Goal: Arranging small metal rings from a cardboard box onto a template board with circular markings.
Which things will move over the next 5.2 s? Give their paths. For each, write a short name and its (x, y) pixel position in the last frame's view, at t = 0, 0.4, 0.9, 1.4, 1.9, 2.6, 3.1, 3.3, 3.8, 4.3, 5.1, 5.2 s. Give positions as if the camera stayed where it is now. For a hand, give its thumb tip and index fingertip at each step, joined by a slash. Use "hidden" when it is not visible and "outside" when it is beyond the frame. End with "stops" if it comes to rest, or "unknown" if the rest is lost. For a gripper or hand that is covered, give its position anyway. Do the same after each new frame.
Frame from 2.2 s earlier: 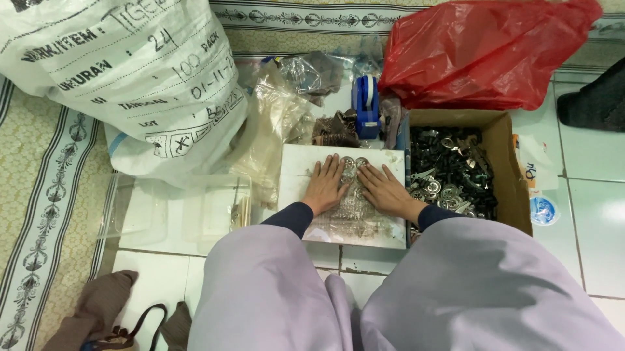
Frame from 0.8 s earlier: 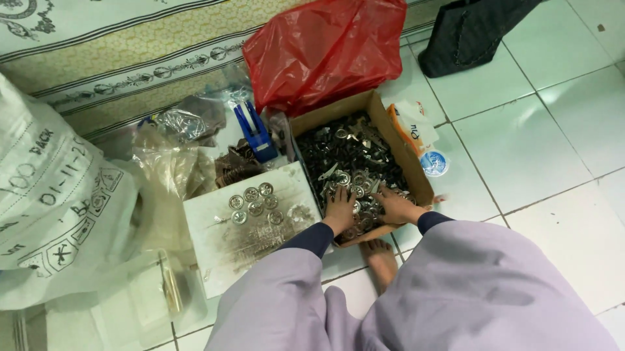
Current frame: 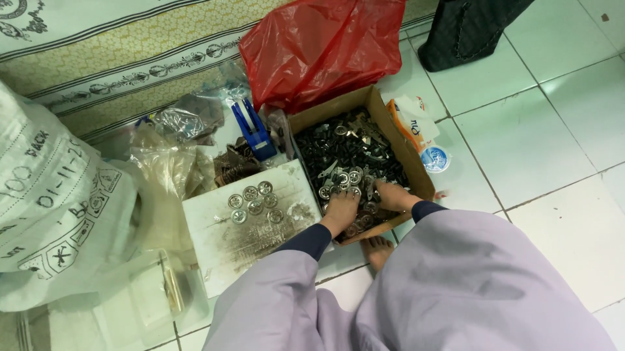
round silver metal ring: hidden hidden (346, 179) (292, 172) (246, 215) hidden hidden hidden hidden (238, 215) stops
left hand: (353, 204)/(355, 198) (346, 182)/(346, 184) (349, 178)/(349, 180) (295, 175)/(295, 173) (246, 230)/(252, 223) (262, 230)/(259, 218) (262, 228)/(262, 221) (261, 224)/(261, 214) (277, 209)/(276, 196) (341, 188)/(338, 172) (345, 219)/(353, 202) (347, 214)/(351, 203)
right hand: (377, 204)/(376, 188) (360, 176)/(360, 176) (354, 176)/(354, 165) (296, 172)/(297, 169) (258, 226)/(257, 223) (274, 219)/(267, 210) (275, 217)/(269, 202) (276, 218)/(269, 203) (278, 198)/(274, 188) (352, 173)/(357, 156) (374, 210)/(369, 201) (373, 210)/(368, 205)

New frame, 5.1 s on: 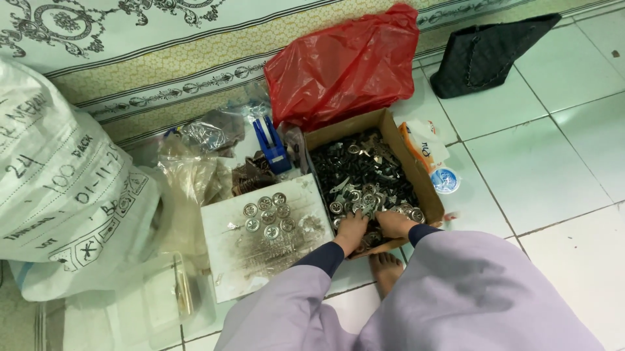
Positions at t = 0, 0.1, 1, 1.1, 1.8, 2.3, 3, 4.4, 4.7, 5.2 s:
round silver metal ring: hidden hidden (353, 189) (348, 181) (260, 232) (257, 234) (253, 237) stops
left hand: (355, 237)/(363, 219) (357, 232)/(361, 220) (358, 196)/(352, 185) (348, 184)/(339, 172) (257, 239)/(258, 236) (268, 250)/(260, 242) (262, 237)/(258, 212) (362, 217)/(367, 199) (353, 226)/(363, 206) (362, 212)/(361, 210)
right hand: (383, 229)/(378, 219) (382, 228)/(378, 223) (360, 187)/(361, 184) (350, 181)/(353, 180) (271, 236)/(264, 231) (283, 215)/(281, 204) (276, 235)/(263, 223) (384, 224)/(370, 201) (381, 224)/(370, 206) (368, 218)/(367, 203)

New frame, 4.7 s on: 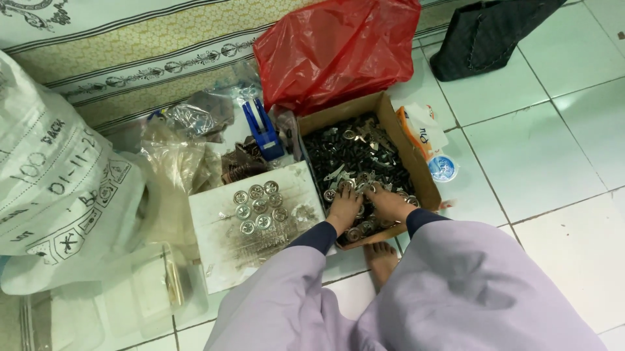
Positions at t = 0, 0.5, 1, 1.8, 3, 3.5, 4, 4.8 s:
round silver metal ring: hidden hidden (347, 186) (249, 200) (205, 233) (192, 234) (180, 235) (180, 235)
left hand: (350, 214)/(360, 193) (359, 200)/(358, 197) (352, 180)/(355, 178) (276, 185)/(278, 180) (237, 224)/(237, 213) (198, 219)/(190, 209) (192, 231)/(189, 224) (186, 232)/(177, 228)
right hand: (378, 212)/(368, 194) (365, 206)/(364, 190) (358, 185)/(358, 185) (297, 187)/(293, 175) (269, 202)/(263, 189) (208, 216)/(202, 206) (147, 233)/(159, 216) (156, 219)/(173, 207)

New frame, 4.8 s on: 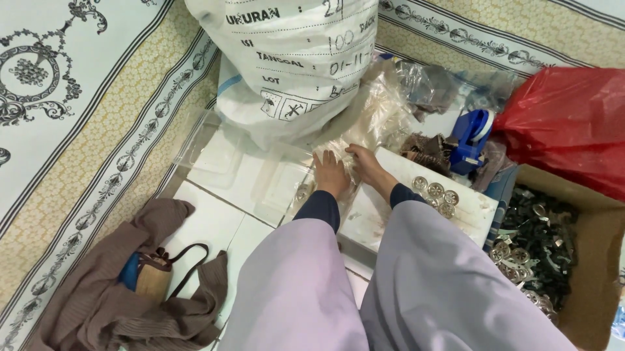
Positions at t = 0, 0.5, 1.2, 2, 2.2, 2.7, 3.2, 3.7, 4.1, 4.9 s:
small clear plastic bag: hidden (347, 158) (414, 190) (445, 206) (443, 214) (440, 167) (420, 149) (408, 142) (411, 160) (436, 161)
round silver metal ring: (419, 184) (419, 184) (419, 184) (419, 184) (419, 184) (419, 184) (419, 184) (403, 201) (416, 209) (484, 202)
left hand: (348, 173)/(339, 163) (360, 175)/(360, 161) (419, 196)/(419, 173) (447, 186)/(445, 179) (454, 196)/(454, 184) (450, 187)/(447, 180) (420, 144)/(417, 141) (409, 166)/(413, 162) (416, 194)/(414, 188) (458, 200)/(451, 195)
right hand: (343, 146)/(350, 144) (341, 145)/(345, 142) (425, 170)/(420, 169) (471, 188)/(474, 171) (465, 191)/(460, 185) (459, 182)/(459, 167) (452, 161)/(441, 154) (396, 204)/(398, 188) (405, 207)/(408, 202) (467, 189)/(471, 189)

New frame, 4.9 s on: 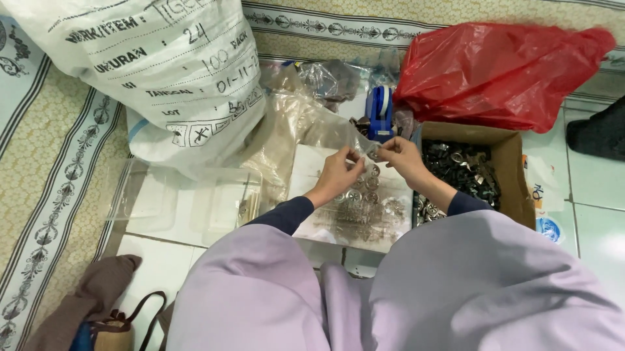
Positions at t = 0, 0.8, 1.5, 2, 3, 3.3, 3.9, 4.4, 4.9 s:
small clear plastic bag: (340, 135) (365, 164) (355, 166) (346, 165) (332, 179) (328, 180) (320, 179) (328, 179) (351, 176)
round silver metal ring: (374, 154) (372, 146) (356, 171) (336, 180) (301, 197) stops
round silver metal ring: hidden hidden hidden hidden hidden hidden (347, 181) (362, 162) (370, 155)
left hand: (364, 162)/(360, 160) (350, 143)/(359, 119) (358, 150)/(359, 149) (337, 158)/(334, 159) (358, 147)/(341, 156) (351, 155)/(347, 154) (337, 153)/(331, 153) (347, 159)/(343, 159) (364, 163)/(361, 159)
right hand: (375, 151)/(381, 151) (369, 142)/(372, 142) (367, 148)/(363, 138) (363, 152)/(357, 137) (355, 162)/(355, 155) (350, 160)/(349, 155) (347, 185)/(341, 176) (367, 161)/(365, 161) (372, 155)/(376, 152)

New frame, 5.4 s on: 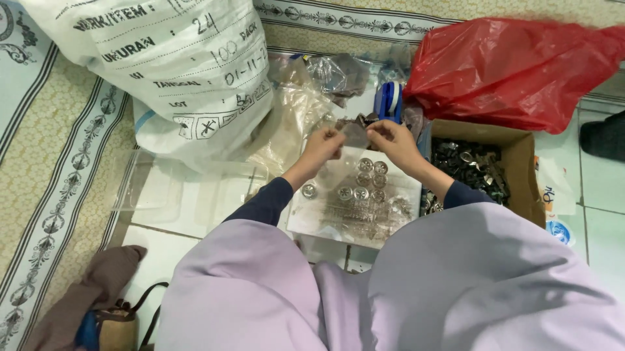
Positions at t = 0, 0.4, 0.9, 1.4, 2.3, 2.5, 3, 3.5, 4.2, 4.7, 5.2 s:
small clear plastic bag: (339, 158) (313, 141) (332, 183) (349, 189) (314, 156) (293, 152) (332, 186) (339, 183) (340, 167) (311, 149) (359, 183)
round silver metal ring: (345, 194) (345, 194) (347, 191) (386, 147) hidden hidden hidden hidden hidden hidden hidden
round silver metal ring: hidden (350, 164) (350, 164) (350, 164) (350, 164) (350, 164) (356, 161) (370, 137) hidden hidden hidden
left hand: (345, 139)/(344, 138) (301, 102)/(297, 107) (355, 159)/(346, 161) (370, 160)/(368, 158) (315, 132)/(307, 135) (292, 133)/(280, 130) (356, 166)/(348, 172) (357, 154)/(355, 158) (345, 149)/(344, 154) (302, 124)/(298, 136) (366, 161)/(361, 169)
right hand: (367, 133)/(367, 128) (352, 185)/(349, 177) (345, 198)/(344, 186) (383, 142)/(386, 143) (373, 136)/(374, 134) (358, 155)/(360, 150) (352, 174)/(356, 164) (369, 137)/(370, 134) (372, 137)/(371, 130) (372, 162)/(372, 153) (363, 182)/(364, 165)

